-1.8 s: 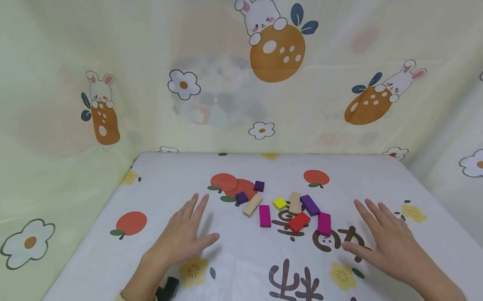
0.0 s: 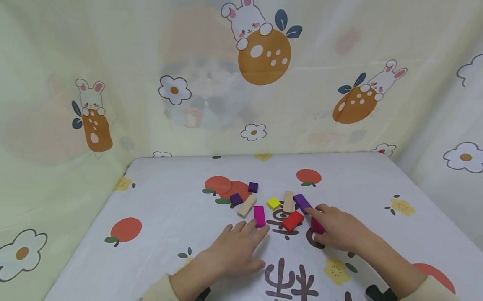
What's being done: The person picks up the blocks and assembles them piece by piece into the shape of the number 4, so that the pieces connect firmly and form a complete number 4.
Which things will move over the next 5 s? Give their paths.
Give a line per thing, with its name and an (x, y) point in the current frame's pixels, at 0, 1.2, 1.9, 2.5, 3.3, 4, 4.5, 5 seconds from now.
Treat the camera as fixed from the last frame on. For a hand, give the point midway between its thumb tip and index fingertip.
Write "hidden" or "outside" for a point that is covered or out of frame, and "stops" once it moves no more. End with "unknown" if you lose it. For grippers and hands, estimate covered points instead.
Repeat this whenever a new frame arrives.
magenta rectangular block: (317, 223) (293, 247) (288, 256) (287, 260) (285, 266) (282, 263) stops
left hand: (275, 243) (293, 271) (296, 283) (293, 286) (291, 287) stops
right hand: (314, 223) (292, 247) (286, 254) (279, 260) (282, 263) (302, 238) (303, 228) (302, 223)

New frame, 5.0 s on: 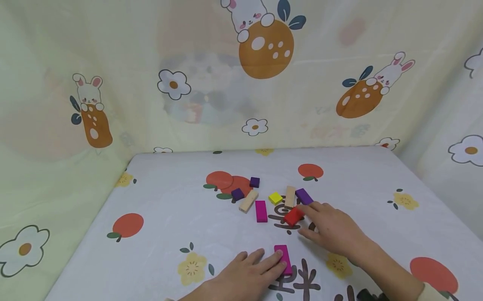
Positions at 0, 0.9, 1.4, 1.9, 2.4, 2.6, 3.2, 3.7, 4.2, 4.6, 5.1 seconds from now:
red rectangular block: (294, 216) (293, 216) (293, 216) (293, 216) (293, 216) (292, 216) (291, 216) (285, 222) (282, 228) (282, 231) (280, 233)
right hand: (303, 219) (297, 217) (298, 215) (296, 215) (296, 214) (296, 214) (293, 214) (288, 220) (284, 227) stops

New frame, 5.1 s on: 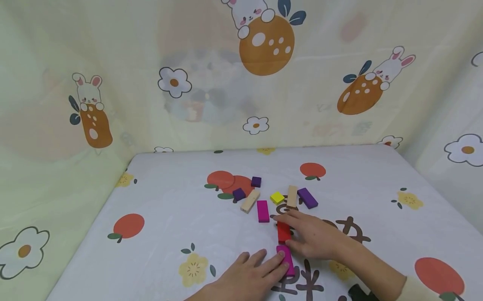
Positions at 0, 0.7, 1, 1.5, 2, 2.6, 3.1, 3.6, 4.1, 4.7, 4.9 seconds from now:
right hand: (286, 228) (283, 231) (284, 236) stops

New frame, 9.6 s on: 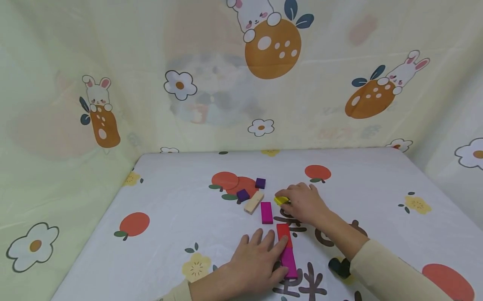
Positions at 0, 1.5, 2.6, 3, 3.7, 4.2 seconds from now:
small yellow square block: (281, 200) (280, 210) (281, 219) stops
right hand: (286, 201) (287, 210) (287, 219) stops

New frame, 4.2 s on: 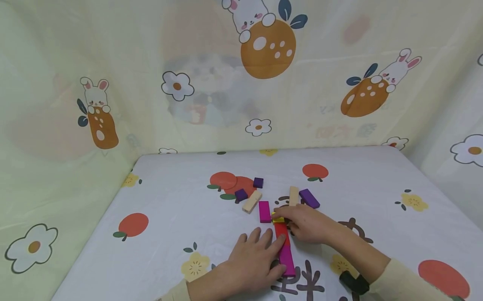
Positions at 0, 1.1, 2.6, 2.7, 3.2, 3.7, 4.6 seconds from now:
right hand: (285, 220) (286, 219) (286, 219) (285, 219) (285, 219) (285, 219) (289, 208)

